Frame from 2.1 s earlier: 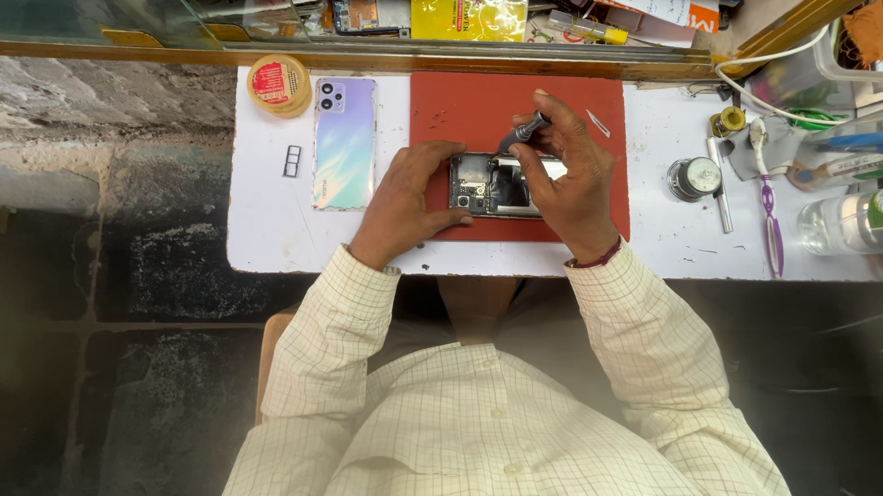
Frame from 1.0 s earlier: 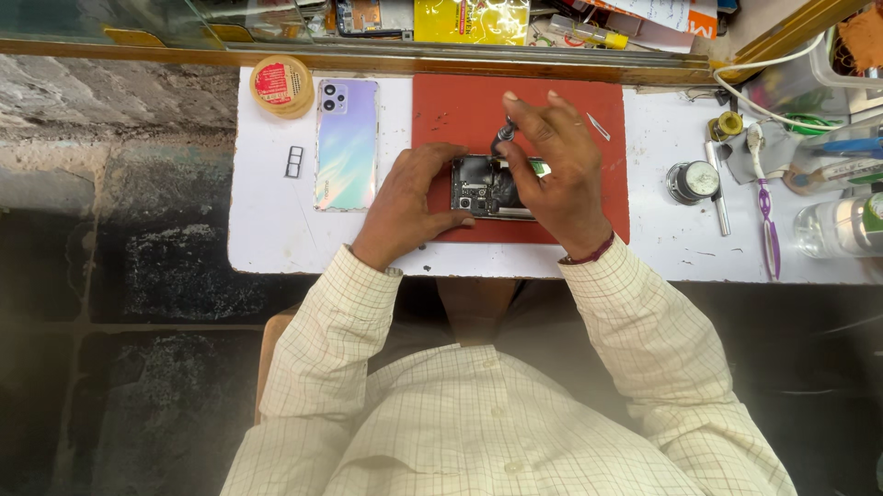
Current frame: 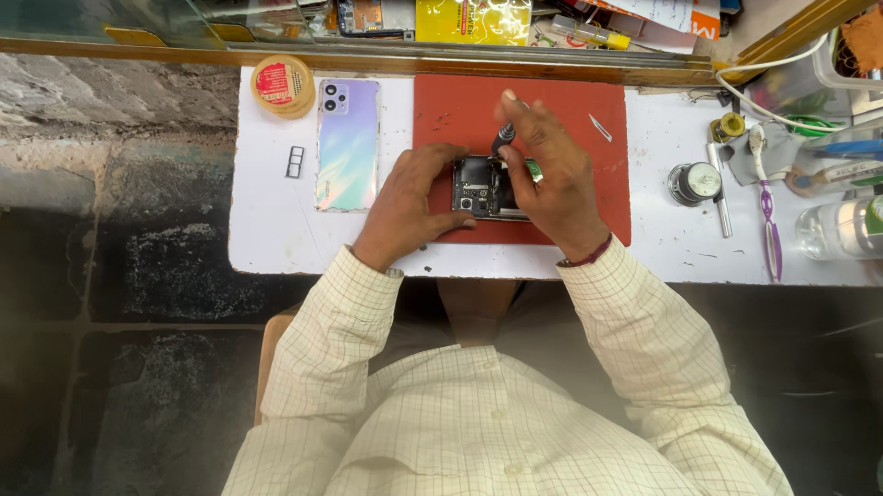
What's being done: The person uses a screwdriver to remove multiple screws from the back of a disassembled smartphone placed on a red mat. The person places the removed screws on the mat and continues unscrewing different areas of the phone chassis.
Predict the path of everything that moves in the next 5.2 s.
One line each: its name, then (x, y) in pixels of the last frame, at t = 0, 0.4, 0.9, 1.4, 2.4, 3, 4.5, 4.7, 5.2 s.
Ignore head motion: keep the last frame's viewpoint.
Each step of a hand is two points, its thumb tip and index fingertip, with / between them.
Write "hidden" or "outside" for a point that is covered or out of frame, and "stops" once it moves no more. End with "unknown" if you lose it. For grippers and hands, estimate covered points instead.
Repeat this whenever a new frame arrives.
grey metal precision screwdriver: (505, 135) (510, 136) (501, 137) (507, 136) (509, 138) (526, 138) (574, 134) stops
left hand: (473, 227)/(465, 151) (473, 225)/(465, 152) (473, 227)/(464, 153) (473, 228)/(465, 154) (472, 230)/(464, 154) (459, 192)/(458, 150) (439, 114)/(431, 116) (421, 106)/(429, 106) (422, 111)/(436, 86)
right hand: (500, 148)/(509, 95) (497, 149)/(511, 91) (500, 147)/(506, 99) (501, 150)/(513, 98) (496, 149)/(510, 103) (505, 153)/(539, 104) (554, 140)/(610, 103) stops

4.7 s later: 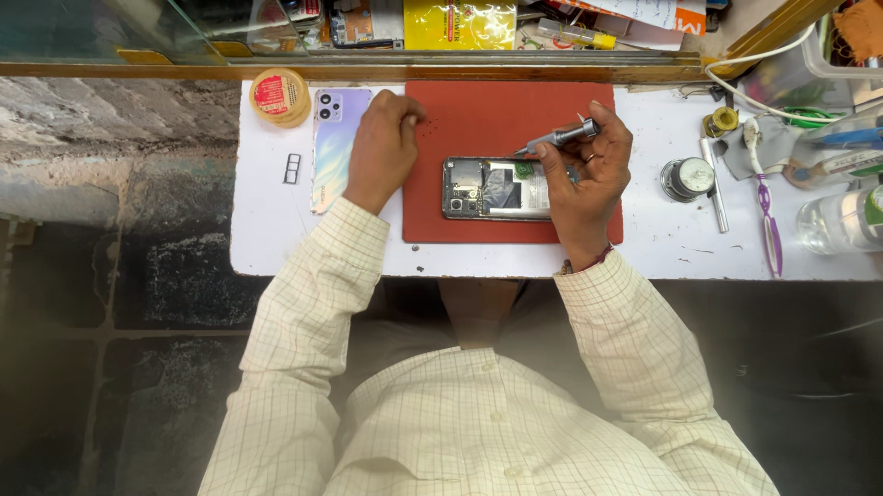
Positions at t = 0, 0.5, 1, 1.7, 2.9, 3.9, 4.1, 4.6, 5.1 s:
grey metal precision screwdriver: (556, 139) (557, 139) (556, 139) (551, 146) (535, 161) (469, 184) (469, 184) (455, 188) (448, 189)
left hand: (411, 116)/(418, 115) (412, 120)/(424, 95) (433, 108)/(421, 107) (452, 176)/(440, 171) (468, 185)/(453, 178) (409, 176)/(406, 174) stops
right hand: (538, 145)/(590, 107) (539, 145)/(592, 107) (539, 145)/(589, 108) (540, 155)/(610, 122) (519, 175)/(593, 137) (462, 203)/(481, 153) (462, 202)/(480, 152) (457, 209)/(459, 164) (445, 208)/(445, 167)

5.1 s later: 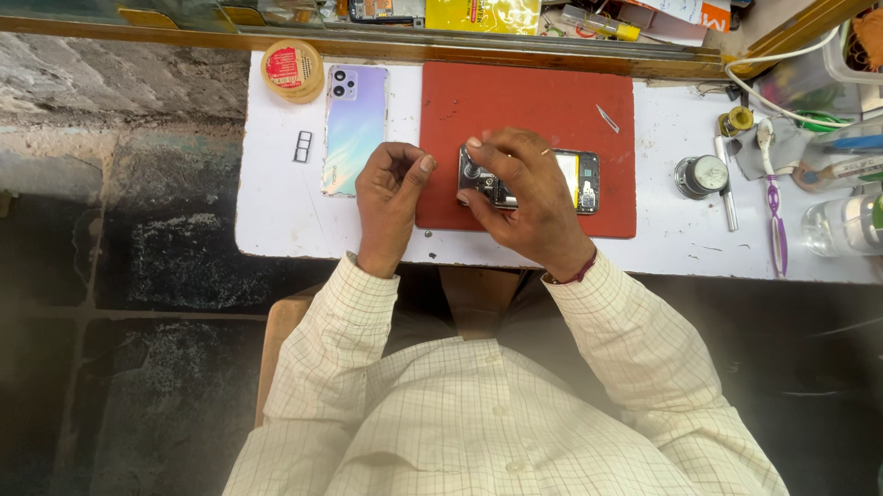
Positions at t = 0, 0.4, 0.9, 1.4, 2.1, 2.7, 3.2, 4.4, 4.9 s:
grey metal precision screwdriver: (470, 172) (471, 174) (477, 175) (511, 177) (541, 161) (541, 160) (546, 160) (555, 157) (554, 155)
left hand: (427, 160)/(423, 159) (427, 160)/(423, 158) (436, 151)/(429, 148) (455, 98)/(440, 100) (451, 88)/(439, 97) (459, 100)/(440, 103) (461, 103)/(454, 103) (487, 175)/(471, 163) (488, 176)/(474, 164)
right hand: (464, 193)/(470, 149) (468, 188)/(468, 150) (458, 189)/(481, 150) (496, 187)/(542, 149) (526, 171)/(583, 135) (527, 172)/(585, 137) (533, 169)/(592, 135) (543, 168)/(614, 134) (537, 167)/(611, 132)

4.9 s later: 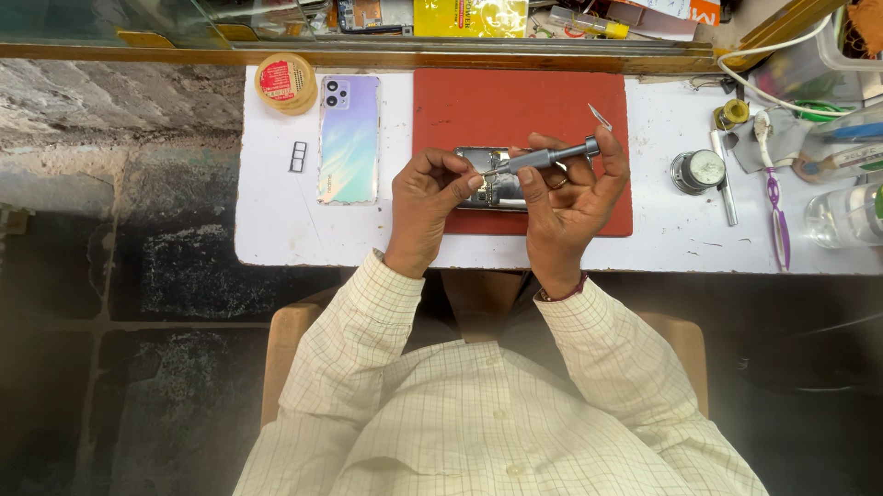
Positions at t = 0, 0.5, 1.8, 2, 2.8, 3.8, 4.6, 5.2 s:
grey metal precision screwdriver: (539, 158) (520, 130) (495, 122) (493, 122) (477, 120) (473, 123) (499, 119) (521, 109)
left hand: (477, 181)/(462, 169) (398, 153)/(410, 156) (392, 157)/(407, 157) (391, 157)/(406, 158) (393, 157)/(408, 155) (393, 157)/(408, 156) (425, 134)/(419, 126) (441, 118)/(429, 120)
right hand: (523, 171)/(594, 134) (501, 146)/(555, 93) (483, 135)/(513, 82) (482, 136)/(511, 83) (470, 134)/(474, 81) (458, 140)/(467, 84) (485, 132)/(518, 79) (507, 124)/(553, 74)

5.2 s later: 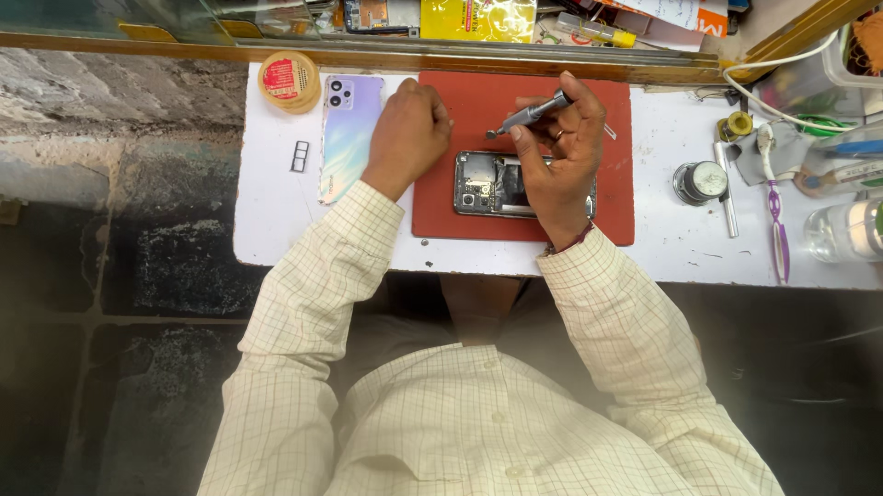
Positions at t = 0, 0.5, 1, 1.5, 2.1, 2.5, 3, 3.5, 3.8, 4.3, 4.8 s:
grey metal precision screwdriver: (530, 114) (539, 112) (554, 107) (557, 106) (557, 109) (558, 108) (558, 108) (556, 112) (555, 111) (559, 106) (525, 133)
left hand: (446, 120)/(435, 121) (436, 113)/(426, 111) (475, 140)/(458, 131) (484, 128)/(466, 122) (484, 120)/(471, 116) (483, 121)/(467, 111) (484, 121)/(468, 110) (484, 125)/(463, 112) (485, 125)/(465, 112) (471, 133)/(454, 122) (438, 158)/(430, 152)
right hand: (515, 129)/(563, 80) (520, 126)/(574, 82) (542, 116)/(608, 74) (547, 116)/(617, 70) (544, 118)/(612, 81) (546, 117)/(614, 81) (545, 118)/(610, 81) (541, 121)/(603, 84) (544, 119)/(608, 82) (554, 115)/(617, 82) (515, 147)/(566, 99)

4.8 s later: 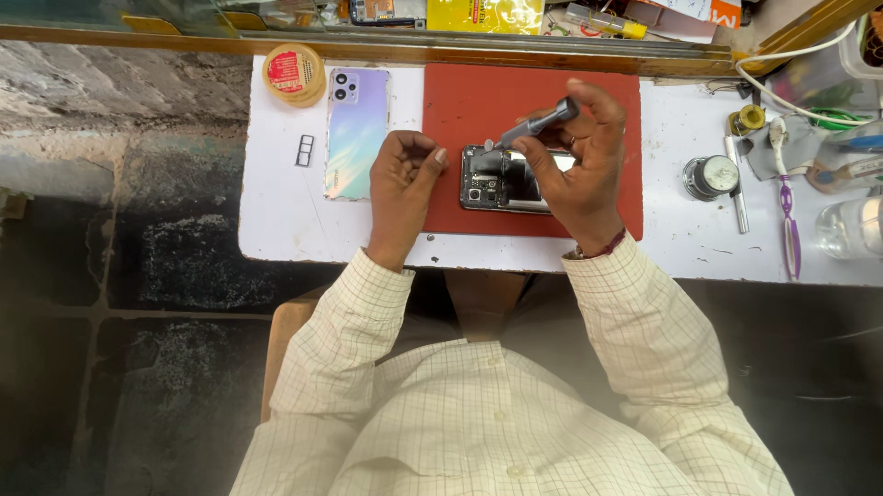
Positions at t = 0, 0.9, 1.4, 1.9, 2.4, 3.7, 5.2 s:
grey metal precision screwdriver: (530, 127) (503, 134) (496, 135) (494, 135) (477, 137) (519, 128) (475, 131)
right hand: (519, 141)/(572, 91) (492, 150)/(523, 97) (484, 153)/(510, 100) (481, 153)/(503, 103) (476, 154)/(481, 98) (513, 140)/(551, 89) (473, 149)/(478, 92)

